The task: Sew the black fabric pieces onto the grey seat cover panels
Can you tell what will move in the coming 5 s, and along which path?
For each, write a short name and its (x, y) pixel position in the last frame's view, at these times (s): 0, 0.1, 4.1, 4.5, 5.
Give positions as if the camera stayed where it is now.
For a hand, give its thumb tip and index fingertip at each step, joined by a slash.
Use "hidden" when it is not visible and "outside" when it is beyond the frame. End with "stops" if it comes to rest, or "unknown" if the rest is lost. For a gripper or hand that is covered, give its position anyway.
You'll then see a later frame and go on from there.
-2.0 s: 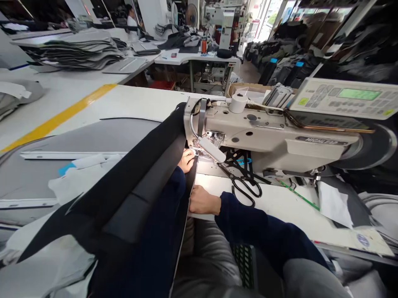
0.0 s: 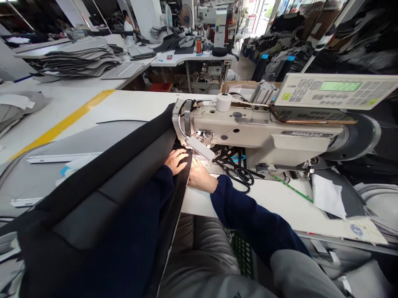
grey and black seat cover: (107, 190) (108, 190) hidden (117, 166) (121, 160)

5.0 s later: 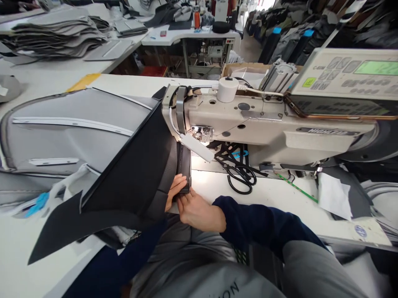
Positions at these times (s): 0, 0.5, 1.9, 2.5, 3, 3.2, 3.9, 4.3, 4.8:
grey and black seat cover: (107, 161) (107, 158) (111, 131) (109, 128) (98, 120) (100, 119) (96, 117) (96, 114) (104, 113)
left hand: (176, 188)/(188, 183) (184, 184)/(191, 182) (178, 166)/(184, 163) (179, 166)/(186, 163) (184, 151)/(189, 150) (182, 155)/(188, 152) (157, 159)/(171, 168) (177, 172)/(174, 175) (175, 149)/(177, 148)
right hand: (182, 206)/(179, 202) (183, 201)/(183, 201) (178, 196)/(176, 187) (180, 186)/(183, 181) (182, 170)/(183, 166) (182, 170)/(182, 163) (182, 171)/(183, 163) (182, 174)/(182, 164) (178, 180)/(183, 165)

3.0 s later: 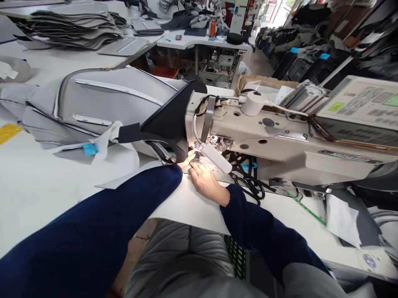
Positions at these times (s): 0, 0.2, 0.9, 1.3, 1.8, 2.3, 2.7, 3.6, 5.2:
grey and black seat cover: (112, 116) (114, 115) (114, 114) (113, 111) (120, 110) (117, 110) stops
left hand: (192, 156)/(196, 155) (190, 161)/(195, 158) (171, 165)/(183, 176) (185, 178)/(180, 181) (184, 154)/(185, 153) (179, 169)/(183, 169) (183, 170)/(190, 164) (189, 166)/(191, 164) (189, 166)/(192, 167)
right hand: (189, 176)/(190, 172) (189, 177)/(189, 169) (189, 177)/(190, 169) (188, 180)/(189, 169) (184, 186)/(190, 171) (185, 186)/(189, 172) (201, 163)/(197, 170) (185, 188)/(188, 173) (175, 186)/(176, 189)

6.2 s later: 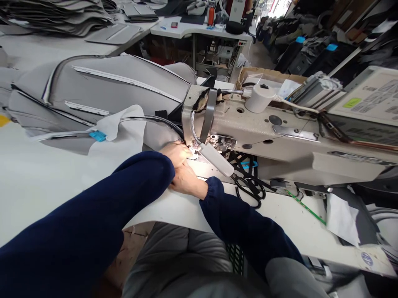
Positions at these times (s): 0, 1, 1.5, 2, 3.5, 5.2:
grey and black seat cover: (104, 103) (82, 145) (78, 155) (82, 148) (111, 139) (93, 155)
right hand: (167, 179)/(170, 178) (165, 182)/(165, 171) (162, 183)/(172, 182) (171, 182)/(167, 173) (177, 173)/(177, 171) (188, 179)/(189, 171)

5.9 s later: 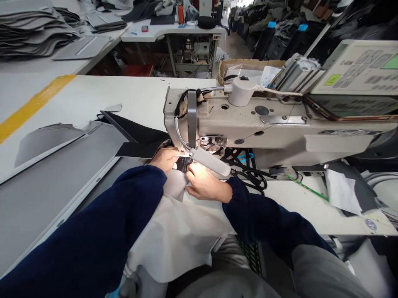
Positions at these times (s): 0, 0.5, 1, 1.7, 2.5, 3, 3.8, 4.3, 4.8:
grey and black seat cover: (90, 178) (89, 179) (83, 176) (84, 179) (86, 179) (88, 195) (90, 190) stops
left hand: (177, 156)/(185, 158) (179, 156)/(183, 161) (178, 160)/(186, 161) (179, 159)/(185, 160) (177, 163)/(188, 164) (182, 163)/(189, 164) (182, 164)/(188, 165) (182, 164)/(188, 166) (183, 157)/(189, 157)

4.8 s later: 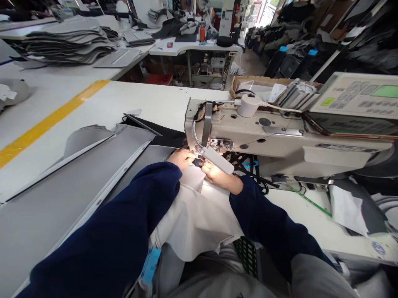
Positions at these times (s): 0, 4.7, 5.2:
grey and black seat cover: (115, 172) (105, 161) (103, 160)
left hand: (193, 158)/(198, 159) (194, 175)/(196, 174) (183, 166)/(181, 167)

